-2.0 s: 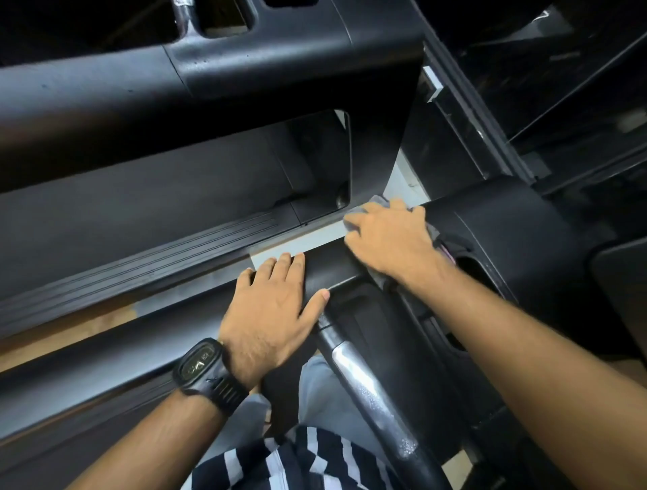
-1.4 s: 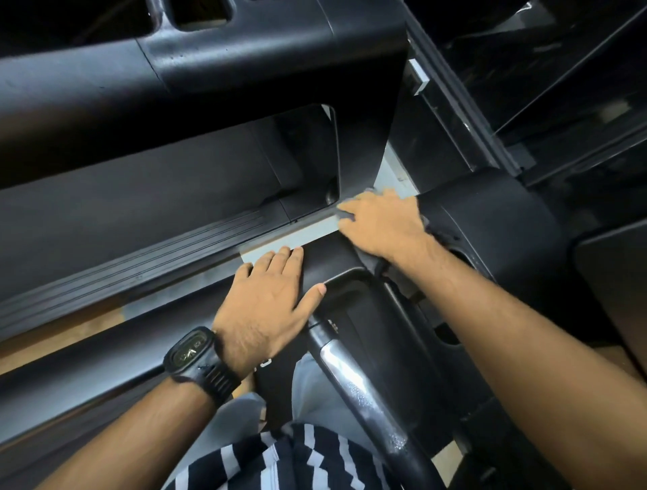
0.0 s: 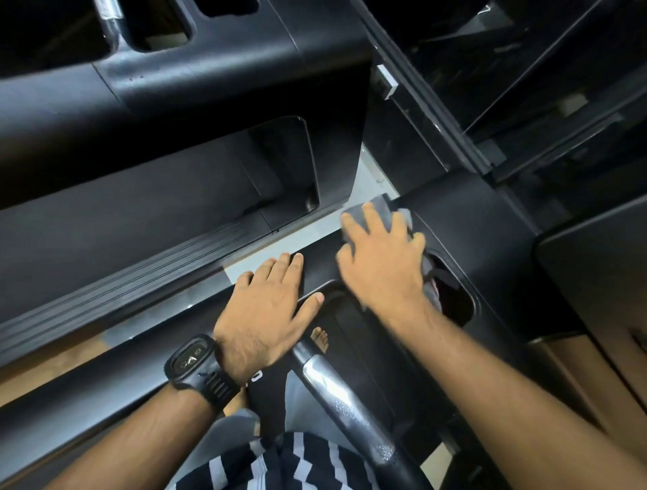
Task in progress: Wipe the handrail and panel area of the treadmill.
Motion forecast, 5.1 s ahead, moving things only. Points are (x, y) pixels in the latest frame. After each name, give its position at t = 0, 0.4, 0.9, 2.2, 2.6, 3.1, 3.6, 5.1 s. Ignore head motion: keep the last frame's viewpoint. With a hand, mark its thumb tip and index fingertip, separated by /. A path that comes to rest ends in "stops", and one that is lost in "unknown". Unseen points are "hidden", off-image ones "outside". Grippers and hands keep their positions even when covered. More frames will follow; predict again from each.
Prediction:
grey cleaning cloth with pink tag: (389, 248) (371, 254) (385, 227) (396, 236) (400, 230) (408, 220) (428, 202) (439, 203)
left hand: (319, 295)/(298, 253) (326, 291)/(302, 250) (332, 286)/(310, 246) (351, 276)/(332, 233) (359, 270)/(337, 231) (370, 266)/(347, 226) (375, 262)/(355, 223) (394, 252)/(382, 213)
right hand: (350, 247)/(349, 217) (330, 256)/(316, 228) (329, 226)/(321, 224) (356, 239)/(344, 220) (369, 224)/(355, 202) (360, 216)/(350, 209) (384, 191)/(375, 194) (393, 195)/(385, 187)

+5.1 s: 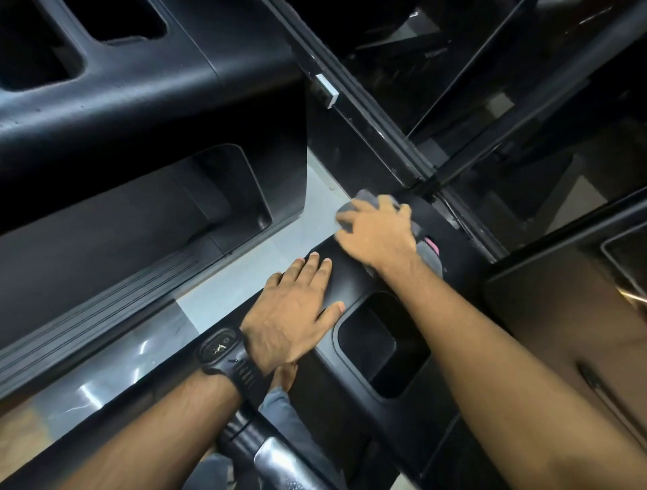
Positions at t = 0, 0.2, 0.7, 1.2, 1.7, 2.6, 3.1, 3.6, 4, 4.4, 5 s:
grey cleaning cloth with pink tag: (386, 232) (393, 225) (416, 223) (401, 262) (439, 302) (406, 244) (439, 243) (451, 291) (456, 360) (424, 298) (438, 244)
left hand: (344, 298)/(329, 253) (348, 294)/(334, 250) (356, 295)/(346, 249) (356, 301)/(347, 255) (357, 300)/(349, 254) (368, 291)/(363, 247) (372, 289)/(373, 247) (369, 302)/(374, 257) (366, 304)/(372, 260) (362, 301)/(363, 255) (362, 300)/(369, 257)
right hand: (339, 229)/(332, 219) (351, 214)/(347, 209) (390, 202)/(396, 186) (377, 242)/(383, 210) (410, 278)/(431, 243) (373, 231)/(372, 206) (416, 218)/(435, 198) (432, 257)/(455, 234) (425, 327)/(446, 290) (393, 285)/(397, 249) (431, 225)/(445, 204)

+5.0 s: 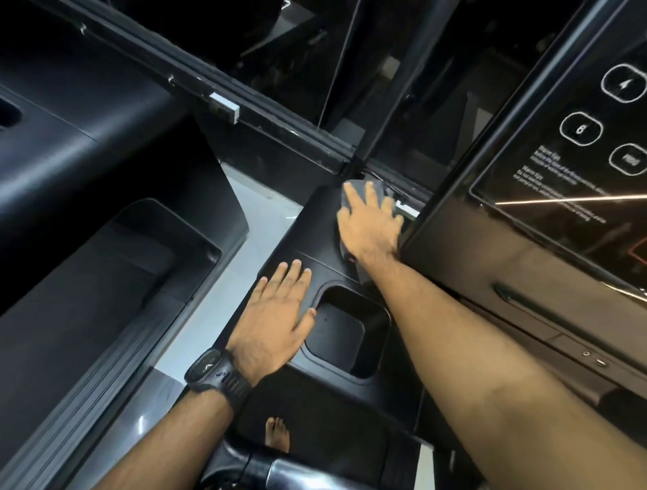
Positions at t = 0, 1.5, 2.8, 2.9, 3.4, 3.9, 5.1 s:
grey cleaning cloth with pink tag: (366, 224) (400, 372) (322, 360) (314, 348) (305, 324) (363, 380) (415, 358)
left hand: (315, 302)/(308, 260) (304, 340)/(299, 294) (256, 386)/(252, 327) (258, 385)/(252, 326) (258, 386)/(255, 325) (263, 384)/(258, 327) (279, 370)/(275, 316)
right hand: (353, 210)/(359, 187) (365, 356)/(378, 313) (282, 365)/(274, 317) (273, 356)/(272, 308) (273, 304)/(283, 261) (332, 373)/(349, 330) (382, 339)/(404, 294)

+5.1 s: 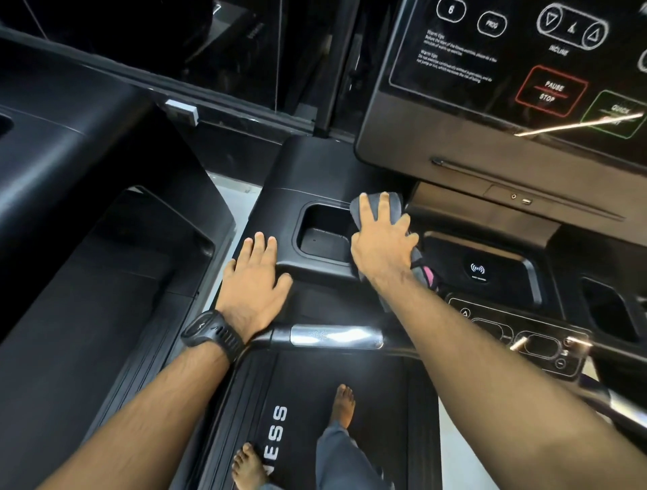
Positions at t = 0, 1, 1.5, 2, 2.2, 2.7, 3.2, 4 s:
grey cleaning cloth with pink tag: (389, 242) (355, 214) (374, 234) (364, 224) (376, 218) (370, 244) (335, 194) (341, 192)
left hand: (282, 269)/(269, 232) (293, 261)/(277, 221) (289, 265)/(277, 222) (279, 266)/(277, 224) stops
right hand: (360, 236)/(369, 194) (330, 226)/(316, 190) (345, 245)/(326, 233) (361, 237)/(331, 239) (363, 242)/(338, 244) (356, 256)/(337, 256) (337, 224)/(317, 239) (345, 228)/(324, 238)

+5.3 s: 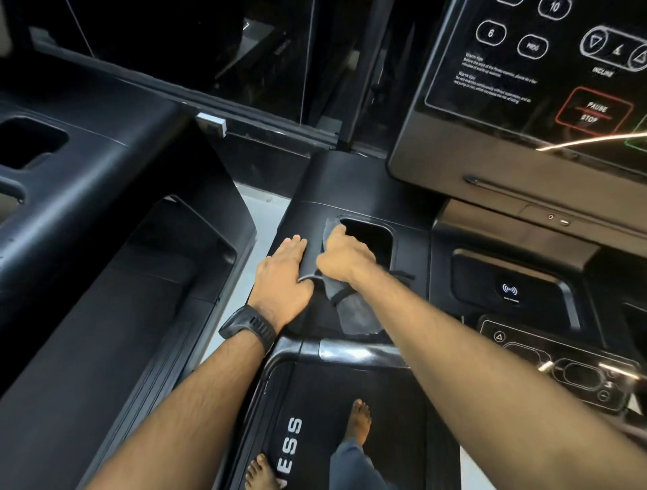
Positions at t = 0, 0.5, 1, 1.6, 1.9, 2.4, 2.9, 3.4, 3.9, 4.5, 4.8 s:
grey cleaning cloth with pink tag: (349, 281) (418, 241) (377, 218) (407, 241) (382, 273) (368, 288) (406, 227) (420, 245) (395, 308) (345, 340) (339, 346)
left hand: (306, 278)/(302, 237) (303, 281)/(303, 237) (303, 283)/(303, 236) (302, 284)/(304, 238) (305, 283)/(305, 237) (305, 284)/(304, 238) (304, 293)/(304, 242) (301, 299)/(302, 247) (300, 312)/(300, 260) (279, 346)/(281, 299) (277, 355)/(277, 306)
right hand: (330, 263)/(343, 239) (382, 264)/(364, 265) (358, 254)/(334, 260) (385, 262)/(368, 266) (368, 247)/(350, 241) (352, 274)/(346, 260) (377, 258)/(356, 252) (393, 264)/(377, 261) (383, 337)/(365, 283) (309, 349)/(332, 314) (306, 336)/(322, 327)

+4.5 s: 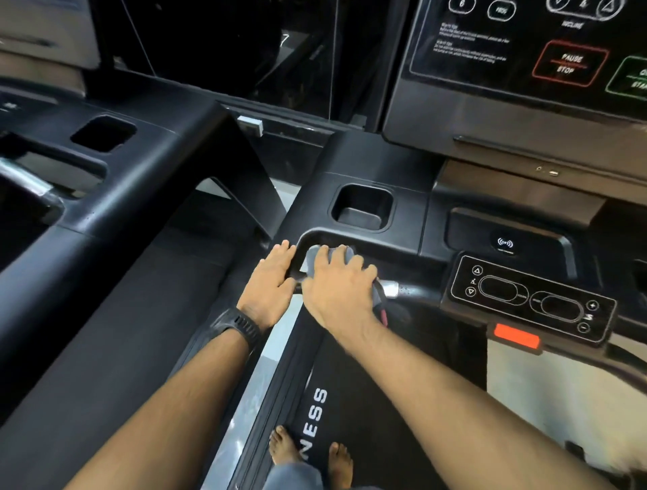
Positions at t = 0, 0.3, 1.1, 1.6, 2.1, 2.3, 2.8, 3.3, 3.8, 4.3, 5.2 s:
grey cleaning cloth with pink tag: (344, 278) (339, 282) (311, 278) (307, 291) (363, 254) (350, 223) (384, 222) (413, 230) (355, 212) (336, 219) (325, 278)
left hand: (288, 280)/(291, 244) (286, 285)/(287, 249) (274, 289)/(285, 252) (267, 294)/(284, 263) (280, 286)/(280, 252) (280, 285)/(279, 250) (281, 283)/(278, 246) (281, 284)/(280, 247) (281, 285)/(281, 248) (279, 285)/(279, 248) (272, 296)/(276, 258)
right hand: (312, 282)/(333, 257) (310, 271)/(325, 268) (313, 234)/(324, 236) (293, 264)/(306, 255) (341, 260)/(326, 256) (338, 246)/(320, 249) (374, 257)/(344, 259) (404, 266)/(382, 266) (355, 244)/(323, 249) (343, 242)/(309, 251) (300, 295)/(324, 268)

